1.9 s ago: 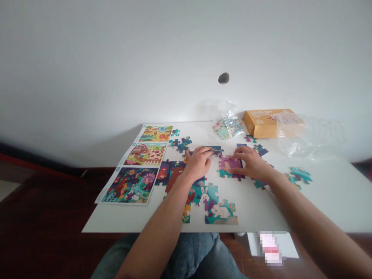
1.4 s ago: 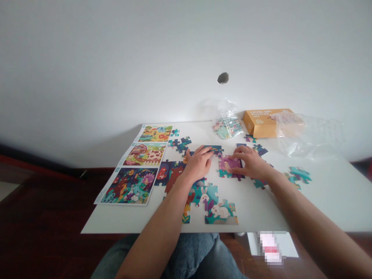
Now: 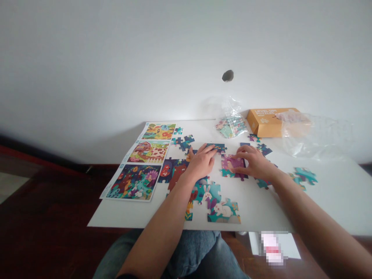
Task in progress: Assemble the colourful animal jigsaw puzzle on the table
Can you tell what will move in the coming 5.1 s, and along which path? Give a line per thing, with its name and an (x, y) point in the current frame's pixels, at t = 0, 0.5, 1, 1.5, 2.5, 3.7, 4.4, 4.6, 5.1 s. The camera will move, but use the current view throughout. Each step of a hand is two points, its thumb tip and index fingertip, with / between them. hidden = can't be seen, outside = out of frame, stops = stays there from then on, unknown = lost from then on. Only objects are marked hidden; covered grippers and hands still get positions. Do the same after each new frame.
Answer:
left hand: (212, 158)/(218, 151) (212, 158)/(219, 151) (215, 160)/(221, 153) (216, 160)/(221, 155) stops
right hand: (232, 169)/(231, 159) (231, 172)/(229, 161) (229, 172)/(227, 161) (229, 172)/(227, 162) (228, 159)/(226, 148) (232, 148)/(230, 150) (232, 149)/(230, 151) (233, 150)/(231, 151) (227, 153)/(229, 153)

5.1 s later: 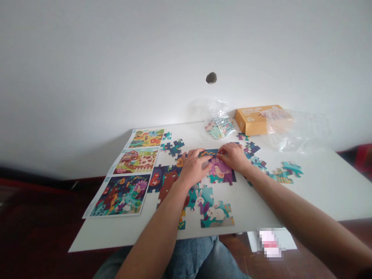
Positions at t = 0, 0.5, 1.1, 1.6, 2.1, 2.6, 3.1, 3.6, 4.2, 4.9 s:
empty clear plastic bag: (295, 131) (295, 131) (295, 131) (295, 131) (303, 133) (312, 146) stops
left hand: (210, 164)/(212, 158) (210, 165)/(217, 163) (214, 168)/(217, 163) (214, 168)/(216, 163) (211, 167)/(215, 163) (211, 167)/(215, 163) (214, 169)/(216, 163) (221, 178)/(220, 165) (215, 173)/(220, 165) (184, 158)/(193, 150)
right hand: (218, 154)/(220, 154) (218, 153)/(220, 153) (251, 142)/(250, 138) (243, 140)/(244, 138) (258, 143)/(257, 145) (240, 153)/(246, 152) (235, 156)/(241, 149) (238, 150)/(235, 143) (238, 147)/(234, 144) (228, 154)/(223, 149)

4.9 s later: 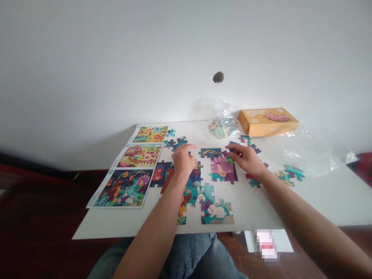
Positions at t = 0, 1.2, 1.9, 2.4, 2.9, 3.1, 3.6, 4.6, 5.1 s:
left hand: (186, 155)/(196, 148) (202, 157)/(212, 157) (207, 158)/(215, 160) (208, 159)/(216, 161) (206, 160)/(216, 162) (206, 160)/(216, 161) (204, 158)/(213, 158) (164, 145)/(167, 141) (174, 145)/(173, 141)
right hand: (231, 153)/(226, 149) (239, 146)/(238, 141) (233, 149)/(232, 142) (234, 149)/(231, 144) stops

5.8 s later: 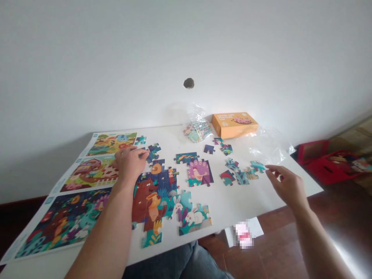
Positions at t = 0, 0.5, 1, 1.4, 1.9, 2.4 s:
right hand: (269, 172)/(266, 168) (266, 171)/(264, 163) (261, 150)/(260, 148) (245, 150)/(245, 144) (228, 149)/(229, 142) (234, 152)/(231, 149)

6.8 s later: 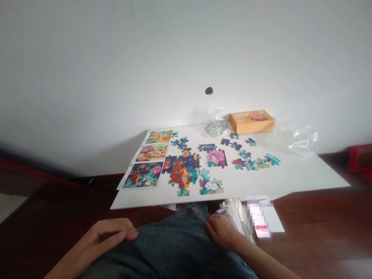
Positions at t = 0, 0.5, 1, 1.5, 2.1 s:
left hand: (128, 228)/(132, 236) (210, 153)/(208, 159) (200, 143)/(203, 142) (203, 146)/(205, 148) (204, 149)/(205, 153)
right hand: (207, 223)/(210, 231) (221, 158)/(224, 165) (208, 150)/(205, 147) stops

